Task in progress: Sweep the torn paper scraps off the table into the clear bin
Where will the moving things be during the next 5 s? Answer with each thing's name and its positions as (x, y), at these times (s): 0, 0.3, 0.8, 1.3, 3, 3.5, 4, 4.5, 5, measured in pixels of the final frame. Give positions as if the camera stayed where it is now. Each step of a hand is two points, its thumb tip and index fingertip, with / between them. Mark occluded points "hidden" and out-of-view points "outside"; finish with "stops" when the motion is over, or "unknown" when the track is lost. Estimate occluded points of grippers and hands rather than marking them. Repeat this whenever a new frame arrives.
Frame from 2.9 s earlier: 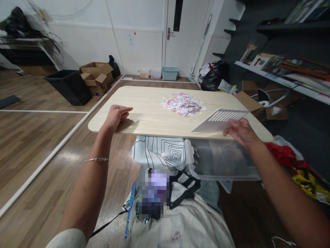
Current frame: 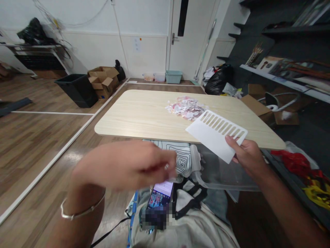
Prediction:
white slotted plastic scraper: (217, 135) (220, 131) (213, 132) (209, 132) (207, 136) (208, 131) (207, 123) (203, 123) (199, 121)
left hand: (169, 173)/(153, 173) (150, 113)/(132, 121) (141, 116)/(143, 112) (141, 116)/(138, 115) (135, 112)/(135, 114) (136, 119)/(135, 125) (143, 113)/(139, 111) (149, 114)/(139, 111) (148, 113)/(140, 110)
right hand: (219, 135)/(227, 147) (226, 130)/(229, 143) (214, 132)/(224, 146) (211, 133)/(223, 144) (208, 136)/(212, 149) (211, 131)/(218, 124) (209, 125)/(217, 114) (209, 123)/(214, 117) (207, 121)/(206, 113)

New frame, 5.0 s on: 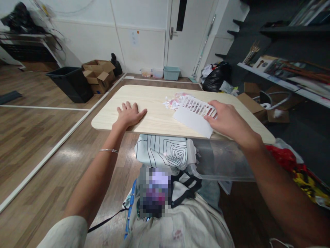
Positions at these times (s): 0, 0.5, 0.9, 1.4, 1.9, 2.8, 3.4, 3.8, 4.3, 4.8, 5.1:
white slotted plastic scraper: (195, 116) (188, 113) (189, 113) (188, 112) (185, 113) (188, 113) (189, 114) (188, 117) (186, 120) (180, 126) (184, 119)
right hand: (203, 116)/(203, 109) (194, 118)/(195, 103) (196, 120)/(189, 95) (193, 121)/(190, 93) (190, 114)/(186, 98) (187, 120)/(183, 107) (190, 119)/(187, 107) (188, 122)/(185, 111) (190, 123)/(183, 113) (185, 129)/(181, 119) (189, 122)/(189, 114)

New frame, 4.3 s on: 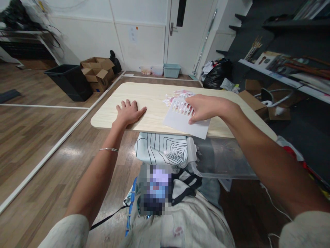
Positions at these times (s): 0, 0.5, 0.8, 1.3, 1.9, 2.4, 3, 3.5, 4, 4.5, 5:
white slotted plastic scraper: (187, 118) (180, 124) (184, 117) (175, 119) (213, 90) (219, 115) (223, 125) (225, 123) (223, 122) (221, 122) (221, 113)
right hand: (190, 121)/(184, 111) (186, 127)/(182, 117) (190, 120)/(190, 112) (180, 125)/(178, 111) (203, 102)/(212, 87) (233, 115)/(225, 118) (242, 128)/(220, 125) (240, 125)/(226, 123) unknown

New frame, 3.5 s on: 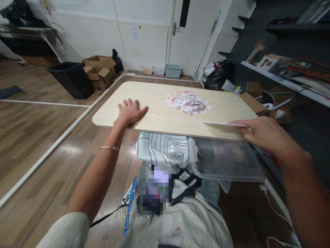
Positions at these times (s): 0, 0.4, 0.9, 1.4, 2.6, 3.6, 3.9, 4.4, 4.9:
white slotted plastic scraper: (226, 125) (225, 124) (223, 123) (223, 115) (211, 116) (212, 116) (213, 116) (216, 124) (212, 130)

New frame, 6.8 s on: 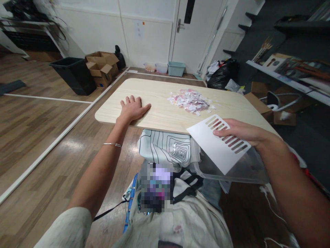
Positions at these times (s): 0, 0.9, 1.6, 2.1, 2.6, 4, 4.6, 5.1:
white slotted plastic scraper: (220, 142) (217, 142) (215, 144) (215, 147) (219, 137) (206, 131) stops
right hand: (209, 139)/(213, 132) (206, 138)/(207, 132) (205, 140)/(208, 133) (204, 141)/(206, 134) (209, 130)/(212, 126) (202, 123)/(202, 119) stops

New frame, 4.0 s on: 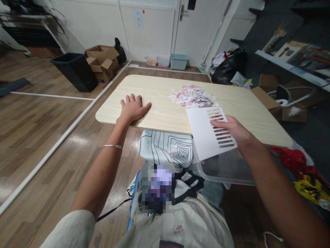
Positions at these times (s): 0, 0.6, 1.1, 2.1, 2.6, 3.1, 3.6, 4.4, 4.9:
right hand: (204, 123)/(205, 119) (204, 123)/(207, 120) (203, 124)/(206, 120) (202, 126)/(206, 121) (202, 125)/(206, 121) (203, 125)/(206, 122) (204, 127)/(208, 123) (200, 128)/(201, 123) (201, 131)/(201, 126)

